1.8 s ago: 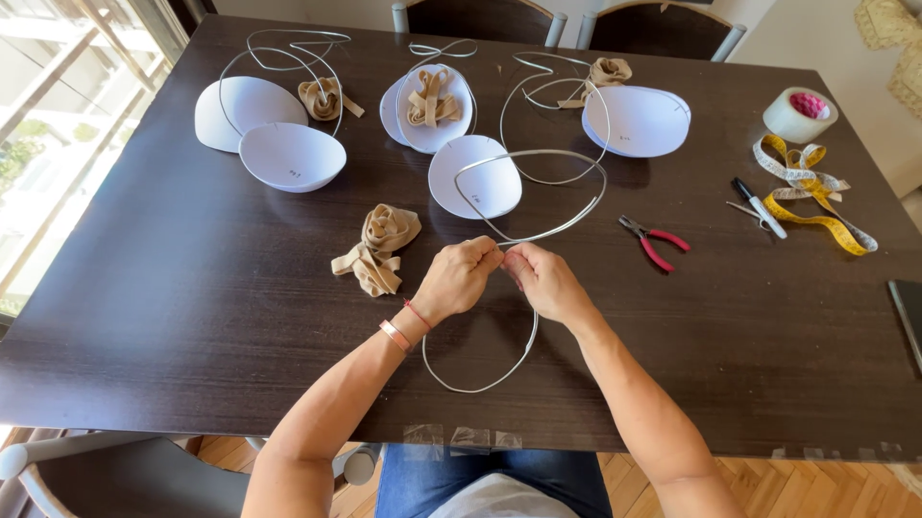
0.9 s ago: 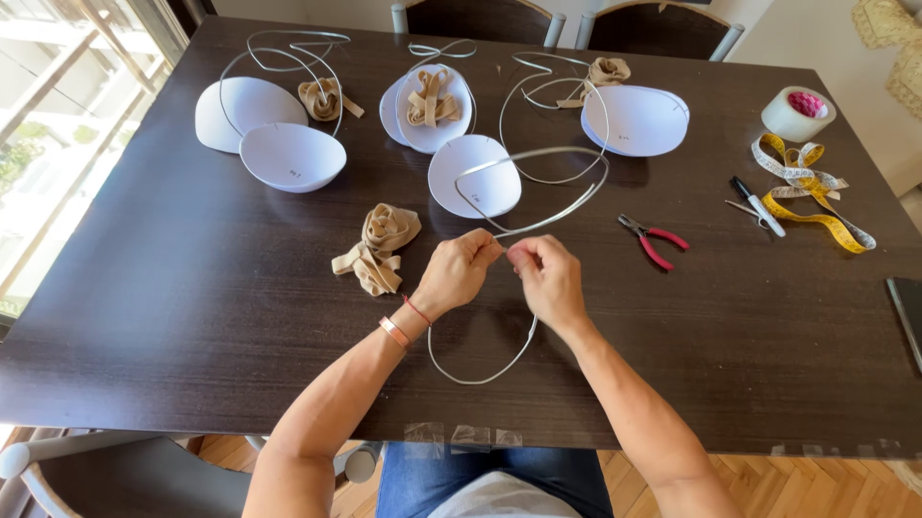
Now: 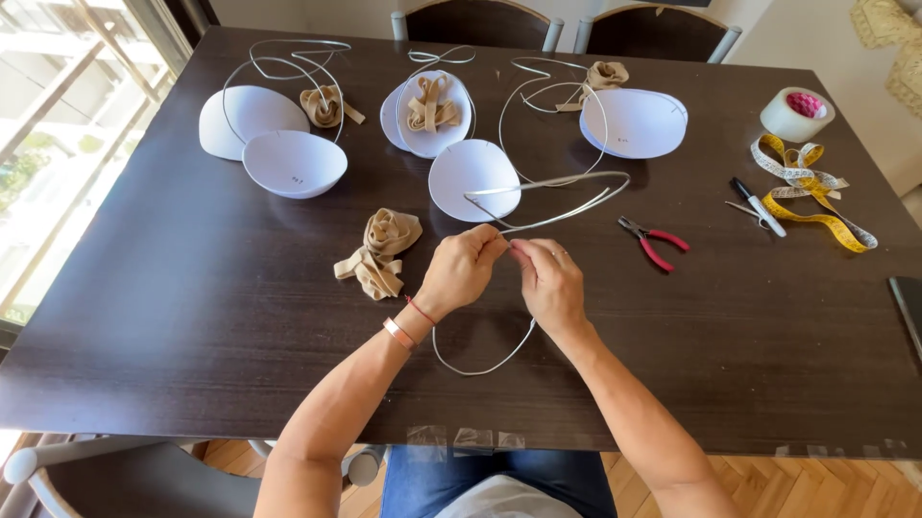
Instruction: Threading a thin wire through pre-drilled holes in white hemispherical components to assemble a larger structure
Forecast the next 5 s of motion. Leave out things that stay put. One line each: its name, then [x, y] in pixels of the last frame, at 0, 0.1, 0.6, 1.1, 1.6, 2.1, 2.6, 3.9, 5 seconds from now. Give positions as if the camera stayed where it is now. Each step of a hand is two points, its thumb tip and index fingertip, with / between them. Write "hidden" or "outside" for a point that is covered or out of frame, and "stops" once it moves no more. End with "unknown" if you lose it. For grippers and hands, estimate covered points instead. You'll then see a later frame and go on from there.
double-loop silver wire frame: [507, 237] [507, 239] [541, 227] [542, 234] [548, 226] [553, 228] [561, 221] stops
left hand: [499, 243]/[498, 252] [501, 246]/[499, 256] [476, 250]/[485, 247] [448, 232]/[456, 236] [431, 226]/[448, 236] [435, 227]/[450, 235] [432, 222]/[446, 222] stops
right hand: [513, 250]/[513, 242] [513, 251]/[512, 245] [549, 236]/[536, 242] [536, 251]/[534, 246] [557, 233]/[542, 232] [541, 242]/[540, 240] [540, 250]/[543, 236] [553, 239]/[553, 240] [544, 243]/[547, 235]

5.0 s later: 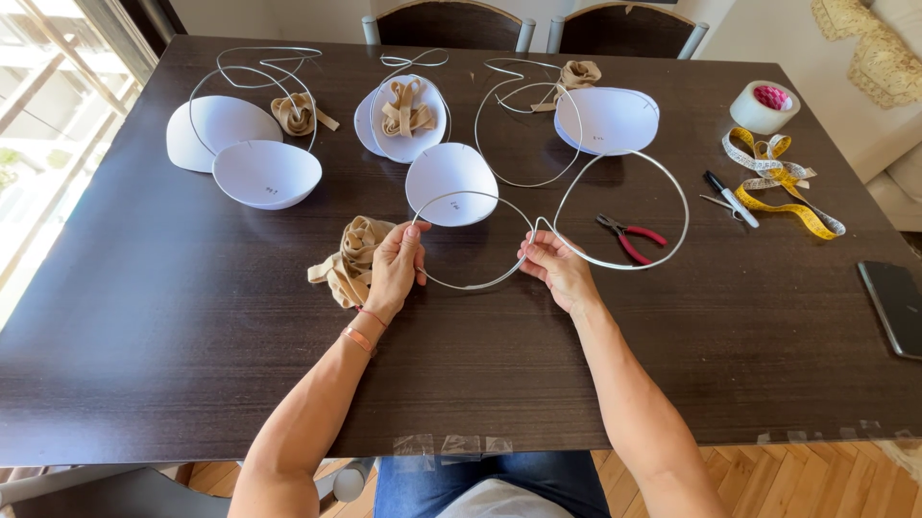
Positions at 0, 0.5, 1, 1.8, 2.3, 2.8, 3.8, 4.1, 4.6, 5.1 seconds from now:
double-loop silver wire frame: [542, 222] [546, 212] [546, 211] [509, 206] [557, 217] [538, 207] stops
white hemispherical cup: [452, 184] [452, 184] [452, 184] [452, 184] [452, 184] [472, 185] stops
left hand: [413, 227]/[428, 226] [413, 226]/[422, 220] [411, 224]/[419, 220] [395, 195]/[411, 180] [428, 183]/[391, 168] [447, 202]/[434, 197] [405, 206]/[440, 190] stops
right hand: [524, 243]/[527, 235] [526, 241]/[531, 227] [522, 249]/[531, 224] [536, 237]/[559, 224] [551, 212]/[548, 218] [532, 202]/[531, 203] [531, 208]/[530, 213] stops

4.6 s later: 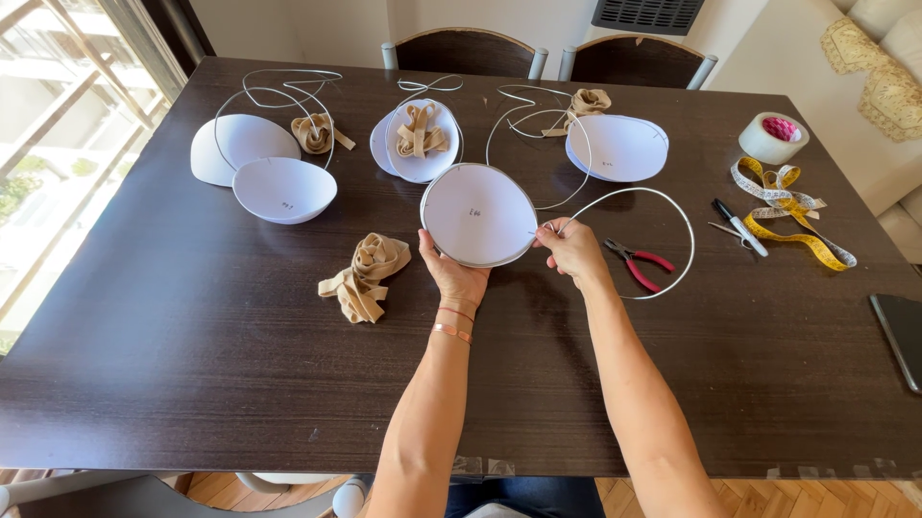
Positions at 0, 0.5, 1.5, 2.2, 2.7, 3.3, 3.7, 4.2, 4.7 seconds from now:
double-loop silver wire frame: [549, 229] [549, 229] [552, 228] [525, 240] [514, 238] stops
white hemispherical cup: [478, 214] [478, 214] [463, 213] [424, 214] stops
left hand: [415, 229]/[455, 214] [416, 228]/[455, 213] [426, 216]/[430, 213] [522, 242]/[527, 239] [497, 216]/[514, 239] [502, 250]/[506, 247] [504, 249]/[506, 243] [502, 249]/[501, 249] [502, 249]/[502, 252]
right hand: [538, 229]/[539, 234] [537, 231]/[539, 235] [547, 230]/[544, 236] [538, 226]/[525, 241] [524, 266]/[522, 257] stops

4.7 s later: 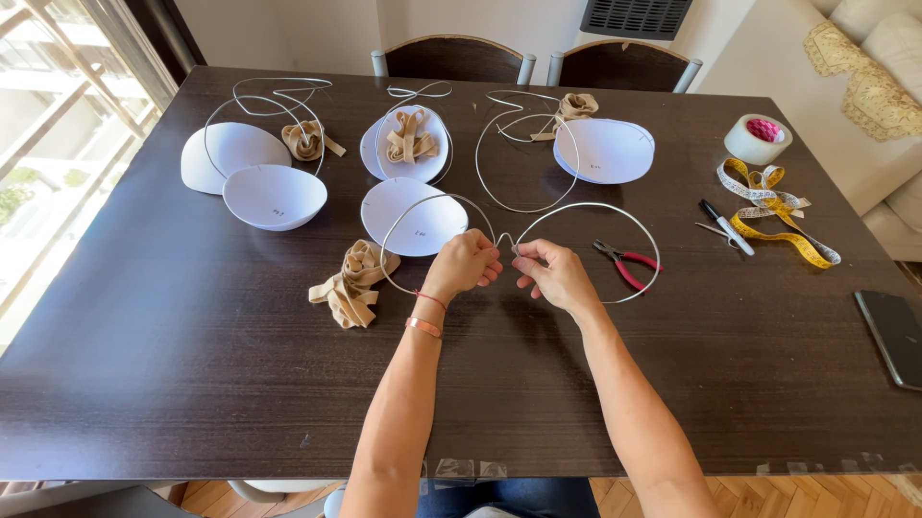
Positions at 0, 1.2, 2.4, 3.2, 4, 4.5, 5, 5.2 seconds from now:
double-loop silver wire frame: [507, 237] [510, 237] [457, 214] [302, 217] [482, 266] [471, 228] stops
white hemispherical cup: [274, 197] [274, 197] [274, 197] [274, 197] [540, 216] [560, 221] [551, 223] [550, 222]
left hand: [494, 252]/[494, 256] [500, 253]/[498, 254] [465, 217]/[471, 221] [309, 220]/[303, 225] [489, 257]/[488, 254] [477, 232]/[470, 226] [479, 237]/[476, 234] [481, 234]/[477, 231]
right hand: [521, 264]/[516, 254] [521, 264]/[517, 255] [514, 248]/[517, 231] [450, 274]/[450, 265] [574, 225]/[571, 222] [593, 237]/[593, 230] [586, 240]/[587, 222] [582, 241]/[582, 224]

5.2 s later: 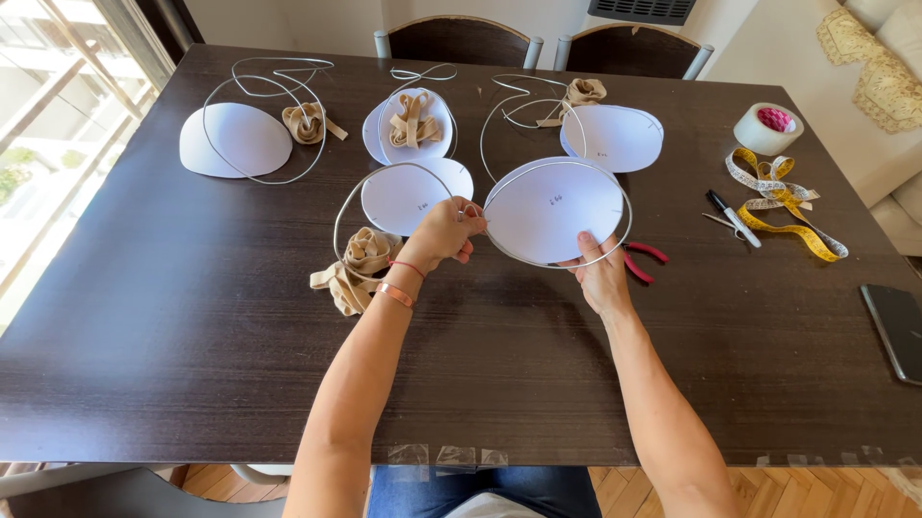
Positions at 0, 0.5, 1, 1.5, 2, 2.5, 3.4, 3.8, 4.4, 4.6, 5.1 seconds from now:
double-loop silver wire frame: [477, 213] [472, 212] [485, 209] [488, 207] [489, 206] [484, 203] [512, 221] [517, 224] [501, 209] stops
white hemispherical cup: [555, 210] [547, 212] [562, 220] [569, 220] [570, 220] [581, 212] [641, 209] stops
left hand: [484, 221]/[479, 218] [477, 219]/[473, 219] [487, 220]/[486, 216] [495, 219]/[494, 215] [496, 219]/[496, 215] [494, 209]/[495, 212] [516, 207]/[518, 216] [523, 213]/[525, 220] [507, 202]/[511, 207] stops
right hand: [586, 230]/[587, 212] [598, 227]/[580, 215] [653, 232]/[588, 199] [656, 230]/[593, 195] [656, 233]/[597, 198] [607, 223]/[603, 228] [621, 224]/[577, 239] [624, 224]/[586, 248] [622, 218]/[590, 215] [605, 219]/[597, 224] [616, 219]/[593, 217]

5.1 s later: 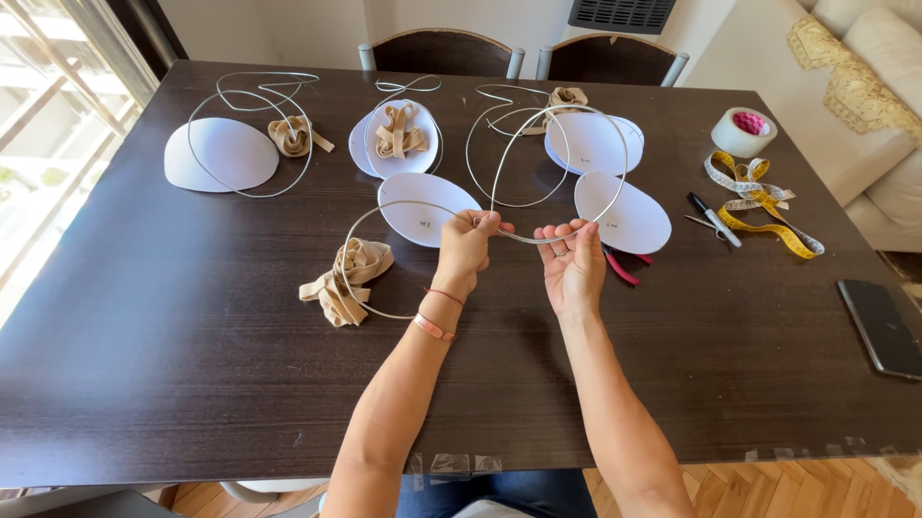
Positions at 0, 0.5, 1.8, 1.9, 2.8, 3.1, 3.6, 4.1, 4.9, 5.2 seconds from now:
double-loop silver wire frame: [490, 222] [503, 230] [571, 245] [575, 245] [571, 247] [569, 248] [578, 248] [569, 250] [580, 254] [588, 256]
left hand: [492, 213]/[497, 219] [507, 217]/[510, 224] [491, 216]/[476, 208] [499, 219]/[480, 224] [510, 226]/[505, 227] [495, 232]/[497, 235] [505, 229]/[504, 233] [506, 232]/[484, 243] [512, 239]/[493, 236] [512, 228]/[508, 235]
right hand: [597, 222]/[575, 221] [612, 227]/[580, 220] [509, 216]/[513, 209] [512, 216]/[525, 214] [512, 220]/[515, 221] [504, 228]/[508, 225] [518, 228]/[519, 217] [506, 227]/[524, 234] [548, 255]/[548, 201] [534, 228]/[534, 224]

